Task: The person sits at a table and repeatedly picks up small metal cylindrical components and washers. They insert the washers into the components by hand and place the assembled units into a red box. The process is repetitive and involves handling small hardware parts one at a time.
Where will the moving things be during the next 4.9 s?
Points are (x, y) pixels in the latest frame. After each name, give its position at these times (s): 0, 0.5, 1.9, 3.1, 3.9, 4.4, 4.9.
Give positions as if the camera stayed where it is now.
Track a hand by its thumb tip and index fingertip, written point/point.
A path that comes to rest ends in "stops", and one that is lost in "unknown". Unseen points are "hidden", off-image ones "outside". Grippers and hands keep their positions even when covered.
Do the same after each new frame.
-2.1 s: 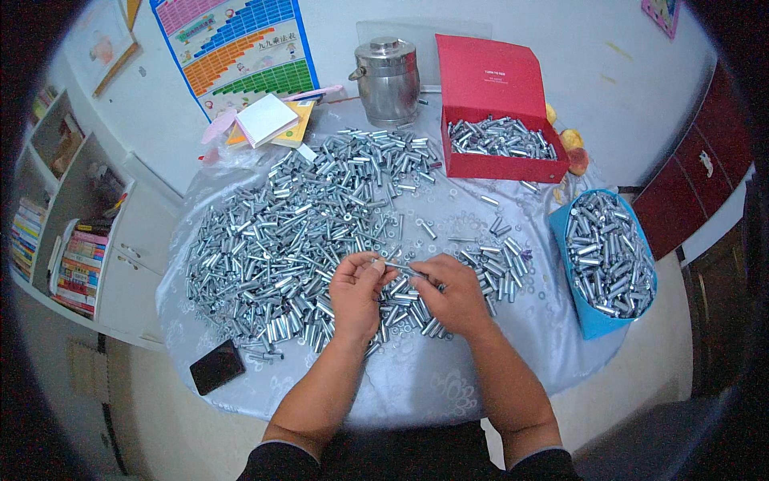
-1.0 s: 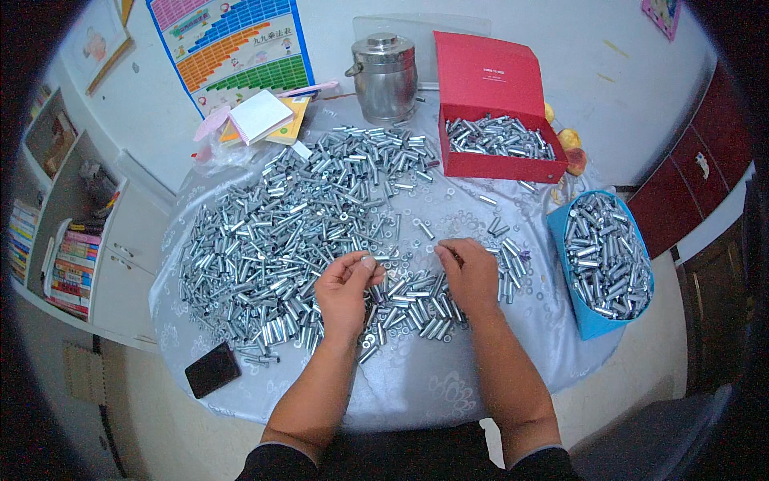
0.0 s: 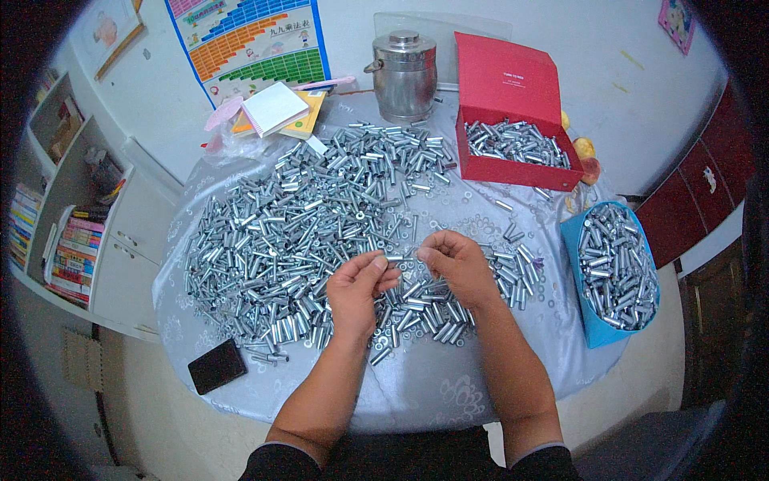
right hand: (421, 255)/(423, 254) (416, 256)/(414, 253) (429, 255)/(431, 249) (421, 258)/(417, 254) (436, 248)/(439, 237) (430, 263)/(429, 251) (428, 265)/(426, 257)

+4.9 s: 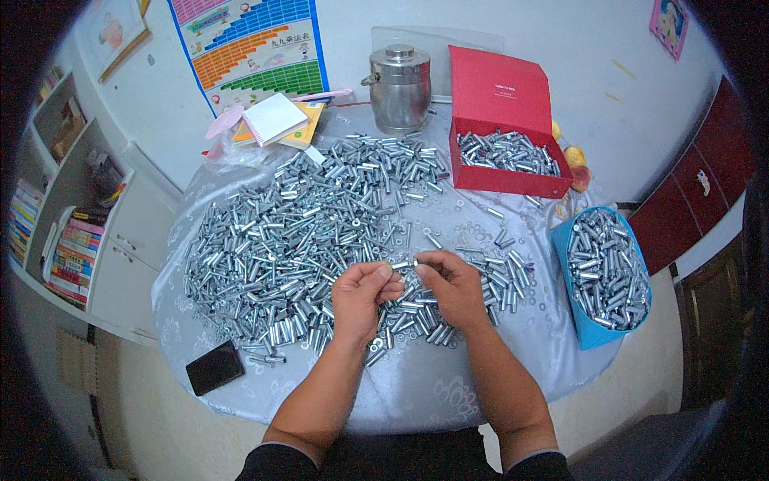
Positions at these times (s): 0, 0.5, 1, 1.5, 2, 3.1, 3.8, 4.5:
steel bolt: (401, 266) (409, 272) (413, 274) (412, 275) (421, 275) (473, 221) (489, 156) hidden
metal sleeve: (401, 266) (410, 272) (414, 274) (413, 275) (422, 275) (474, 221) (489, 156) hidden
small hex nut: (416, 262) (424, 269) (430, 272) (429, 273) (436, 273) hidden hidden hidden
left hand: (384, 269)/(387, 266) (395, 276)/(396, 272) (399, 278)/(400, 272) (405, 283)/(404, 272) (407, 281)/(410, 272) (467, 228)/(467, 219) (483, 160)/(483, 153) (472, 189)/(482, 171)
right hand: (421, 269)/(419, 262) (427, 262)/(428, 276) (431, 268)/(428, 276) (432, 273)/(430, 277) (435, 278)/(435, 270) (491, 220)/(485, 224) (503, 157)/(501, 163) (486, 185)/(494, 170)

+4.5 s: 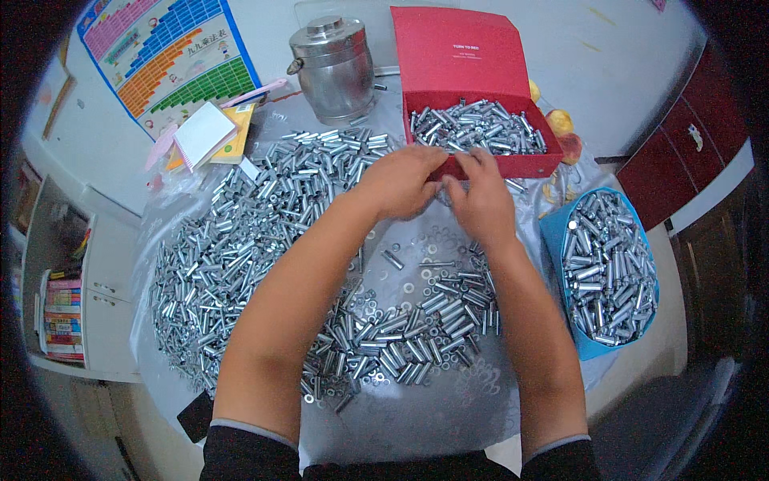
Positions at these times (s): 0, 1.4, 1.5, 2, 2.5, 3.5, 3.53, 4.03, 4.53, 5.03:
steel bolt: (362, 259) (339, 306) (342, 308) (348, 316) (350, 315) (332, 306) (331, 306) (332, 301) stops
metal sleeve: (393, 260) (391, 298) (383, 316) (384, 335) (369, 328) (333, 307) stops
small flat washer: hidden hidden hidden hidden hidden hidden hidden (368, 286) (350, 303) (346, 298)
left hand: (435, 184)/(447, 159) (336, 312)/(328, 288) (330, 311)/(327, 289) (327, 317)/(325, 299) (332, 318)/(333, 303) (314, 314)/(313, 302) (315, 314)/(314, 302) (315, 310)/(315, 298) (318, 311)/(324, 302) (310, 312)/(317, 307)
right hand: (453, 177)/(461, 156) (393, 314)/(392, 297) (390, 327)/(386, 309) (384, 341)/(375, 324) (382, 337)/(379, 324) (393, 277)/(398, 267) (391, 275)/(397, 265) (371, 290)/(374, 284) (359, 304)/(357, 300) (381, 282)/(380, 275)

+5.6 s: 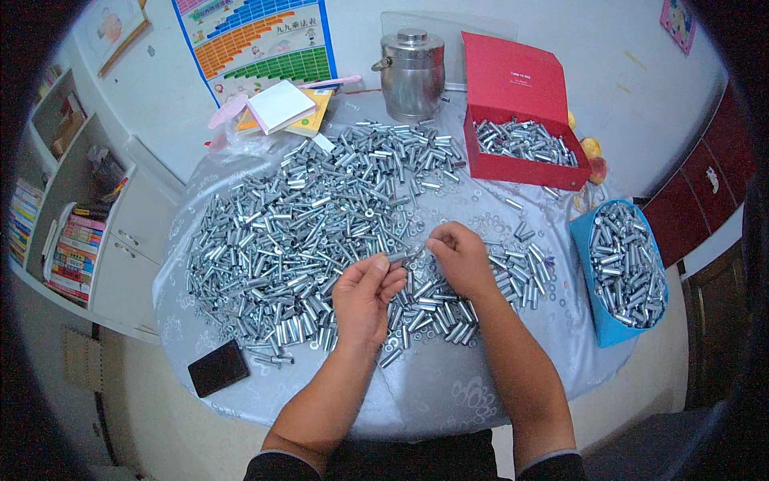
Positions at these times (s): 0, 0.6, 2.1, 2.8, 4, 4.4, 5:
steel bolt: (400, 257) (412, 264) (410, 257) (421, 266) (428, 271) stops
metal sleeve: (399, 257) (412, 264) (409, 257) (421, 266) (428, 271) stops
small hex nut: hidden hidden (434, 248) (439, 262) (445, 269) stops
left hand: (379, 260)/(384, 258) (394, 267)/(398, 263) (387, 263)/(395, 260) (401, 271)/(407, 264) (411, 278)/(416, 268) stops
right hand: (431, 245)/(435, 241) (433, 262)/(432, 259) (439, 256)/(442, 245) (442, 262)/(443, 262) (450, 261)/(447, 277) stops

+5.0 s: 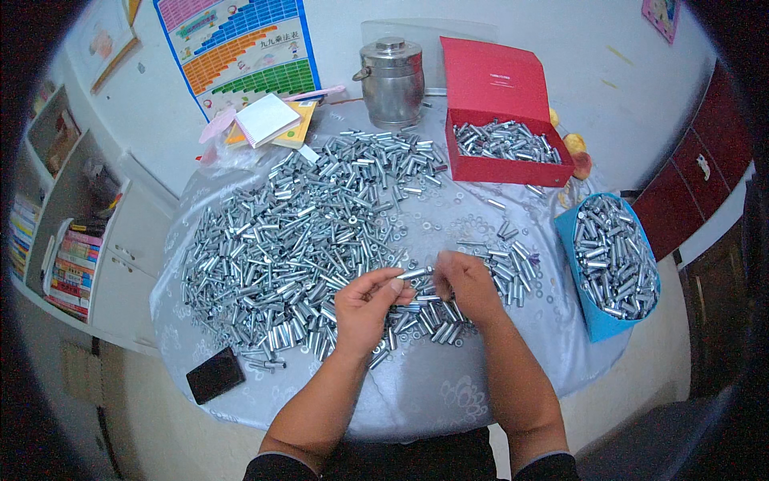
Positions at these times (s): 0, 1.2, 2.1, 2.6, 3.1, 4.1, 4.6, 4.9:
steel bolt: (415, 273) (477, 264) (501, 261) (497, 202) (495, 158) hidden hidden hidden
metal sleeve: (415, 273) (477, 264) (501, 261) (497, 202) (495, 158) hidden hidden hidden
steel bolt: (472, 244) (472, 244) (472, 244) hidden hidden hidden (455, 249) (429, 254)
metal sleeve: (496, 203) (496, 203) (496, 203) (496, 203) (496, 203) (486, 216) (486, 219) (461, 238)
left hand: (397, 283)/(400, 272) (467, 270)/(470, 260) (493, 263)/(496, 252) (487, 204)/(488, 198) (488, 152)/(485, 155) (462, 243)/(460, 237) (444, 252)/(438, 246) (422, 263)/(421, 242)
right hand: (434, 260)/(434, 279) (494, 264)/(489, 260) (514, 269)/(511, 262) (513, 201)/(508, 205) (507, 155)/(502, 157) (482, 220)/(486, 216) (482, 226)/(481, 215) (459, 252)/(458, 240)

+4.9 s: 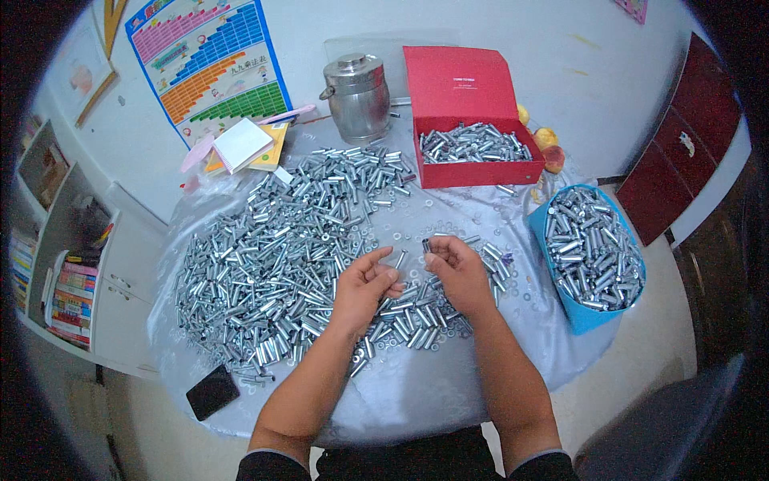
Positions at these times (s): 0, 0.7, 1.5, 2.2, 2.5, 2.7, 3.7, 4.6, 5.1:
steel bolt: (398, 265) (358, 263) (386, 273) (362, 268) (359, 271) (360, 269) (375, 275) (349, 263) (351, 267)
metal sleeve: (427, 247) (407, 259) (393, 273) (361, 266) (355, 268) (355, 267) (371, 275) (343, 264) (344, 267)
small flat washer: hidden hidden hidden hidden hidden (399, 231) (390, 265) hidden hidden
left hand: (393, 273)/(391, 253) (360, 270)/(356, 244) (374, 271)/(385, 265) (348, 272)/(355, 264) (342, 274)/(349, 267) (341, 273)/(349, 267) (357, 278)/(367, 275) (331, 271)/(340, 266) (332, 273)/(342, 269)
right hand: (429, 259)/(428, 247) (415, 274)/(411, 260) (405, 283)/(404, 270) (417, 239)/(422, 237) (399, 238)/(404, 228) (393, 237)/(399, 231) (396, 264)/(390, 264) (400, 266)/(398, 260) (383, 283)/(388, 278)

